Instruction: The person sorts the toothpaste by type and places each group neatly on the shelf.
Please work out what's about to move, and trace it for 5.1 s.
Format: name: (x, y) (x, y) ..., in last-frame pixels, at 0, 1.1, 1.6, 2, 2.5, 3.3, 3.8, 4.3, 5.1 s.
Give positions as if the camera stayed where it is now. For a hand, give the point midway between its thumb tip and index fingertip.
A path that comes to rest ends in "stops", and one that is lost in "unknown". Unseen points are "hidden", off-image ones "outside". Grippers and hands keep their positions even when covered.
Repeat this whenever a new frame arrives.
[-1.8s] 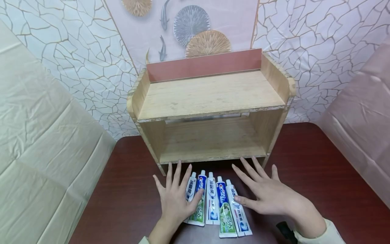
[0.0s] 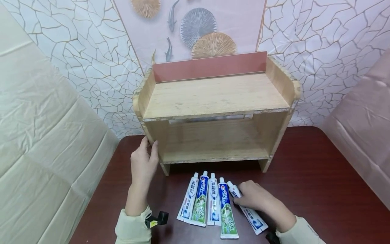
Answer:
white toothpaste tube: (247, 208) (242, 190) (243, 160) (243, 160) (243, 156) (248, 143) (247, 138) (247, 122) (238, 102)
right hand: (241, 199) (238, 181) (243, 155) (246, 154) (246, 148) (253, 135) (252, 130) (251, 114) (243, 93)

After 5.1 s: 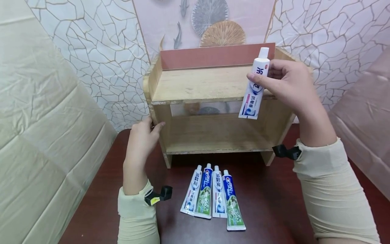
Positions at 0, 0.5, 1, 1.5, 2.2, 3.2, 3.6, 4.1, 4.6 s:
white toothpaste tube: (256, 85) (252, 80) (245, 76) stops
right hand: (258, 78) (252, 70) (241, 67) (244, 69) stops

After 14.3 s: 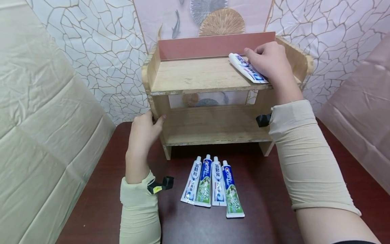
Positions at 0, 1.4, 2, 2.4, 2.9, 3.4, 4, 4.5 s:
right hand: (252, 57) (257, 57) (269, 62) (245, 111) (228, 158) (229, 175) (230, 179) (233, 179)

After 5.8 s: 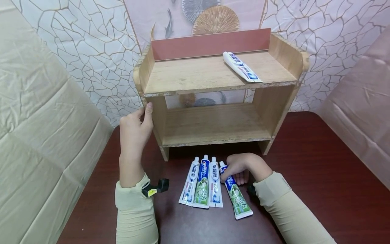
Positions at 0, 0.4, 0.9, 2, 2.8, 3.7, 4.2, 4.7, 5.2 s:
blue and green toothpaste tube: (234, 190) (234, 191) (235, 190) (238, 178) (234, 175) (233, 174) (231, 174) (230, 171) (228, 167)

